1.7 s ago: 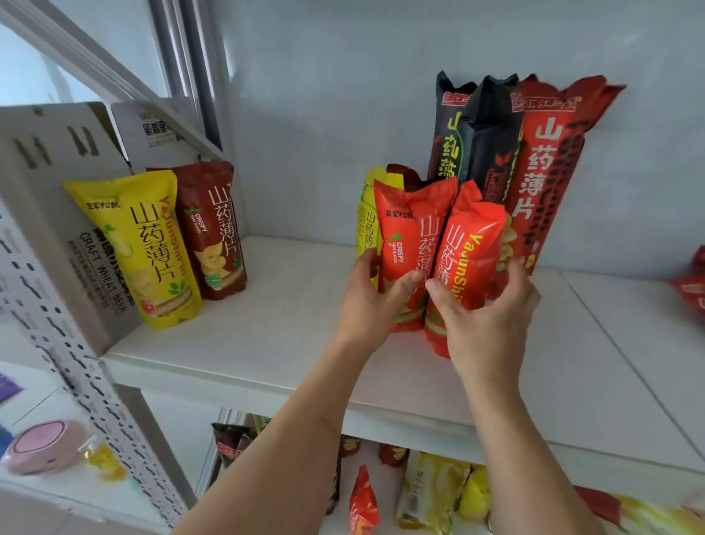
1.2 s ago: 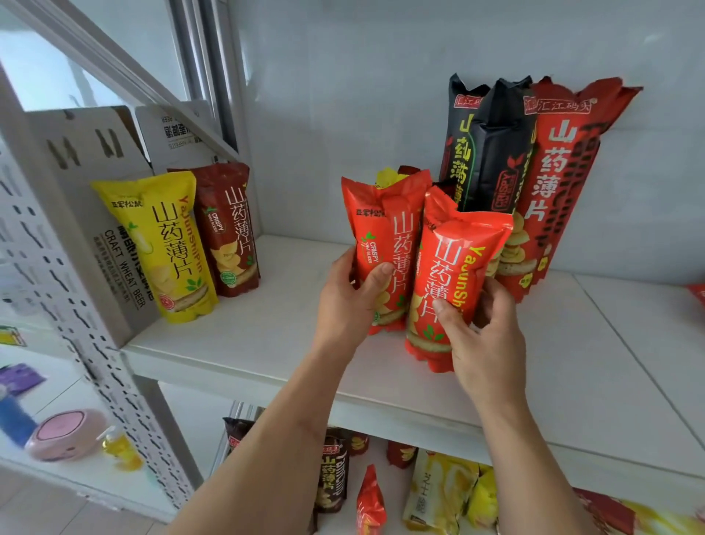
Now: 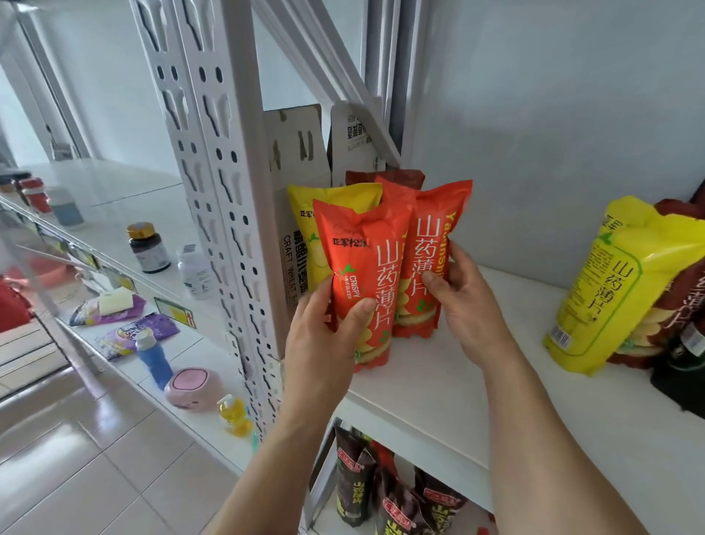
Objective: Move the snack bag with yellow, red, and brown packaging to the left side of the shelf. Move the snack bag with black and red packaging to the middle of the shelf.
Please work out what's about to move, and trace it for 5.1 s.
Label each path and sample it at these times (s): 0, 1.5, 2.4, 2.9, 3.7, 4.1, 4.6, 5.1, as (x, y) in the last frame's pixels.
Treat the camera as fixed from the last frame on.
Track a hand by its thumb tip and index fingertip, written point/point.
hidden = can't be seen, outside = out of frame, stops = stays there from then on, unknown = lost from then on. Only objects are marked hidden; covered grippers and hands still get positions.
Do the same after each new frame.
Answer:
small red chip bag: (426, 256) (431, 195) stops
small yellow chip bag: (611, 285) (566, 295) (454, 311) (419, 306) (420, 295) (415, 301) stops
small brown chip bag: (669, 298) (652, 284) (553, 290) (504, 292) (475, 271) (468, 275) stops
tall black YamChip bag: (685, 359) (685, 359) (685, 359) (685, 359) (685, 359) (685, 359) (685, 359) outside
left hand: (372, 296)/(338, 270) (597, 347)/(521, 276) (485, 355)/(421, 300) (455, 361)/(375, 302) (452, 360)/(379, 313) (528, 388)/(500, 358) outside outside
right hand: (423, 271)/(434, 237) (683, 244)/outside (553, 220)/(558, 218) (496, 241)/(560, 194) (481, 266)/(482, 246) (561, 324)/(552, 316) outside outside

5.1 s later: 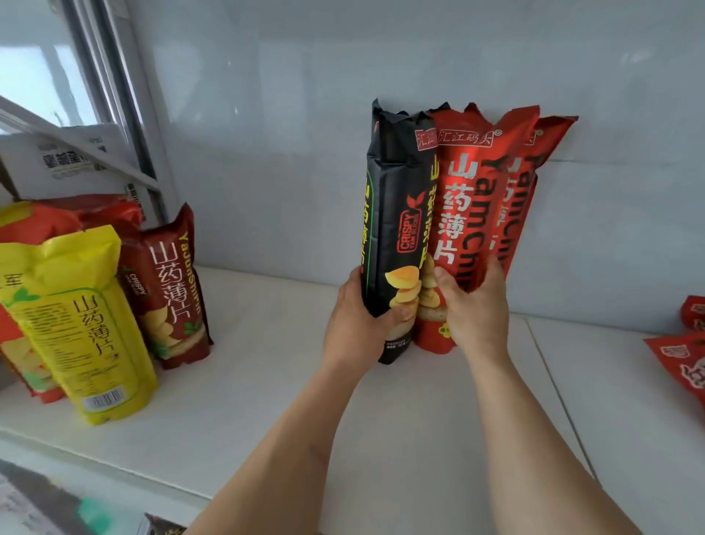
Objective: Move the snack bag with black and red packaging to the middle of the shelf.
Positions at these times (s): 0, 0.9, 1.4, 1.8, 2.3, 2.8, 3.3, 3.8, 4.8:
tall black YamChip bag: (397, 234) (365, 225) (335, 216) stops
tall red YamChip bag: (463, 226) (454, 232) (453, 229) (458, 229) (469, 232) (506, 251) (526, 247) (548, 248) (543, 240)
tall red YamChip bag: (521, 199) (521, 199) (521, 199) (517, 211) (510, 218) (538, 223) (494, 213) stops
left hand: (410, 308)/(378, 265) (370, 291)/(342, 254) (374, 270)/(322, 233) (459, 311)/(417, 266) (482, 318)/(437, 285) (521, 344)/(466, 303) (528, 339)/(480, 299) (536, 339)/(494, 305) (512, 332)/(475, 301)
right hand: (434, 261)/(474, 244) (433, 279)/(467, 252) (449, 265)/(474, 247) (513, 212)/(531, 208) (490, 216)/(494, 209) (525, 221)/(521, 210) (603, 235)/(574, 222) (537, 313)/(539, 280) (535, 303)/(536, 277)

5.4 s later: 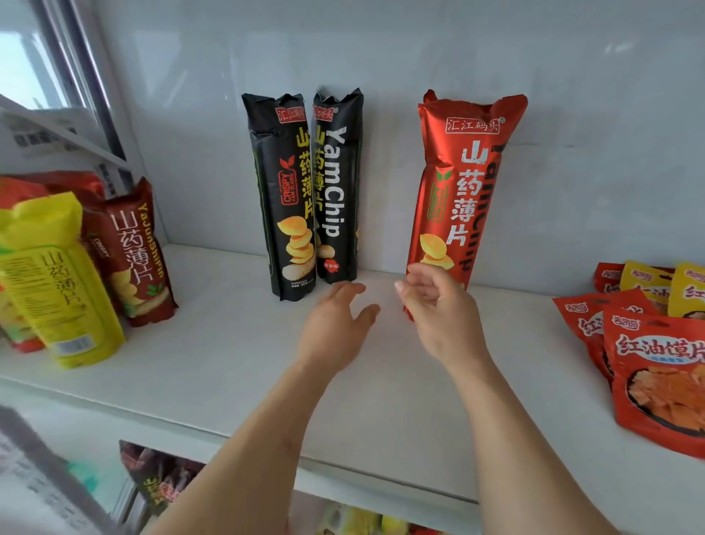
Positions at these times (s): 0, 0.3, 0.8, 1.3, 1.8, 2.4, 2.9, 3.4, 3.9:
tall black YamChip bag: (284, 196) (284, 196) (287, 197) (295, 205) (293, 202) (297, 209) (320, 209) (343, 218) (351, 217)
tall black YamChip bag: (336, 188) (336, 188) (339, 182) (366, 192) (363, 191) (360, 195) (353, 97) stops
left hand: (374, 300)/(362, 280) (282, 242)/(249, 232) (281, 238)/(274, 219) (301, 265)/(274, 230) (302, 271)/(286, 234) (305, 288)/(299, 251) (314, 271)/(320, 253) (314, 268)/(325, 241) (326, 278)/(338, 257)
right hand: (397, 281)/(406, 266) (347, 246)/(369, 234) (317, 192)/(343, 180) (350, 210)/(364, 192) (328, 246)/(369, 219) (328, 258)/(364, 228) (325, 299)/(351, 259) (323, 298)/(365, 256) (334, 291)/(363, 265)

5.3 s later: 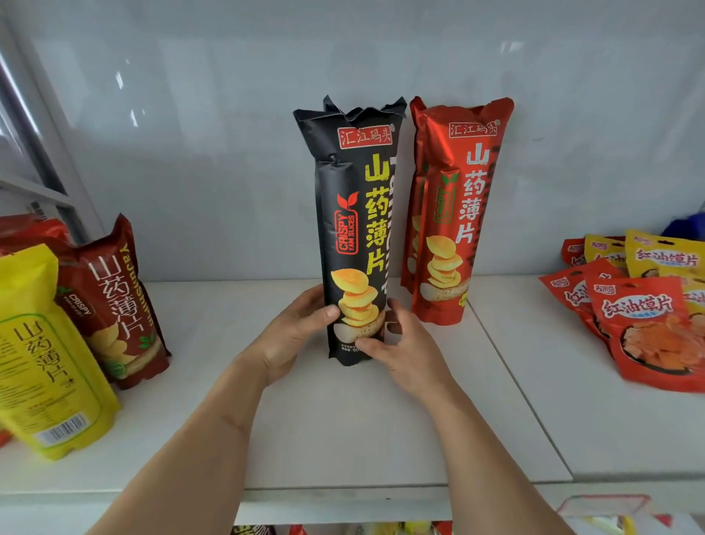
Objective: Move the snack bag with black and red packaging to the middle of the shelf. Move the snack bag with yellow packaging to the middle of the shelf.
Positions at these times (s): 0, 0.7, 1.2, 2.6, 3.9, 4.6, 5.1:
small yellow chip bag: (42, 355) (42, 355) (42, 355) (42, 355) (42, 355) (28, 355) (48, 349)
tall black YamChip bag: (355, 237) (365, 227) (367, 224) (374, 222) stops
left hand: (347, 313)/(342, 289) (349, 299)/(349, 277) (361, 269)/(346, 233) (325, 325)/(320, 305) outside outside outside
right hand: (354, 339)/(375, 297) (355, 323)/(384, 289) (358, 318)/(377, 279) (367, 331)/(379, 316) outside/(37, 314) outside/(38, 304) outside/(42, 312)

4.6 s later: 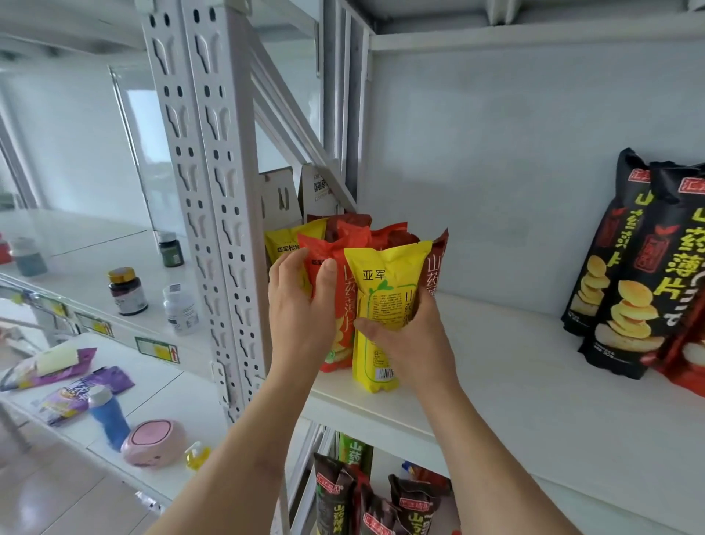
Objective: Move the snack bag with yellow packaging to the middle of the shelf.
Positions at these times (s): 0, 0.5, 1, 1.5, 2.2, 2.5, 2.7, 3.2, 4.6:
small yellow chip bag: (386, 314) (397, 314) (396, 308) (399, 308) (411, 294) (437, 294) (475, 310) (583, 379) (555, 345)
small yellow chip bag: (284, 243) (293, 272) (299, 290) (299, 286) (345, 124) (414, 98) (465, 152) (533, 317) (538, 289)
left hand: (327, 260)/(308, 246) (344, 222)/(332, 216) (318, 207)/(307, 215) (304, 223)/(295, 229) (322, 41)/(329, 49) outside (469, 33)/(472, 29) (533, 249)/(540, 250) (573, 388)/(536, 313)
right hand: (353, 316)/(400, 281) (372, 315)/(405, 287) (373, 303)/(403, 281) (380, 304)/(404, 280) (391, 291)/(416, 266) (417, 291)/(441, 264) (453, 309)/(476, 277) (555, 383)/(588, 349) (519, 398)/(549, 367)

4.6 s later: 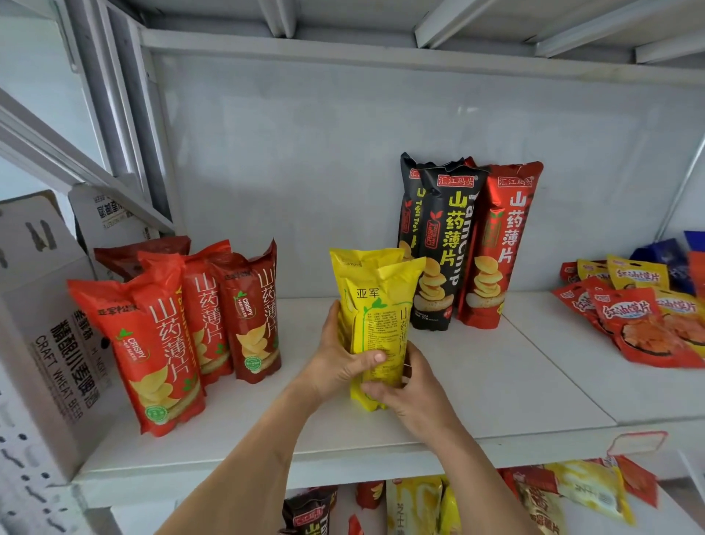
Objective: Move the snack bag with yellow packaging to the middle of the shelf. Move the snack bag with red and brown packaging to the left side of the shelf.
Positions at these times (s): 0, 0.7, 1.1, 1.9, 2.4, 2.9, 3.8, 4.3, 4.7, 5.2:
small yellow chip bag: (381, 329) (387, 305) (397, 313) (399, 311) (391, 304) (381, 282) (379, 274) stops
small brown chip bag: (251, 314) (251, 314) (251, 314) (251, 314) (251, 314) (251, 314) (251, 314) (251, 314) (251, 314) (238, 320)
small yellow chip bag: (350, 289) (364, 269) (365, 273) (369, 281) (366, 271) (363, 246) (358, 250) stops
left hand: (393, 366)/(364, 304) (395, 324)/(352, 282) (390, 329)/(348, 286) (382, 330)/(351, 288) (392, 328)/(361, 281) (387, 308)/(357, 273) (366, 307)/(341, 293) (307, 363)/(300, 362) (253, 394)/(249, 382) (180, 353)/(84, 348)
right hand: (365, 384)/(382, 349) (376, 352)/(391, 324) (383, 360)/(404, 330) (373, 364)/(412, 316) (372, 352)/(394, 327) (367, 325)/(392, 316) (376, 329)/(391, 318) (349, 351)/(346, 347) (287, 344)/(289, 328) (197, 266)/(208, 241)

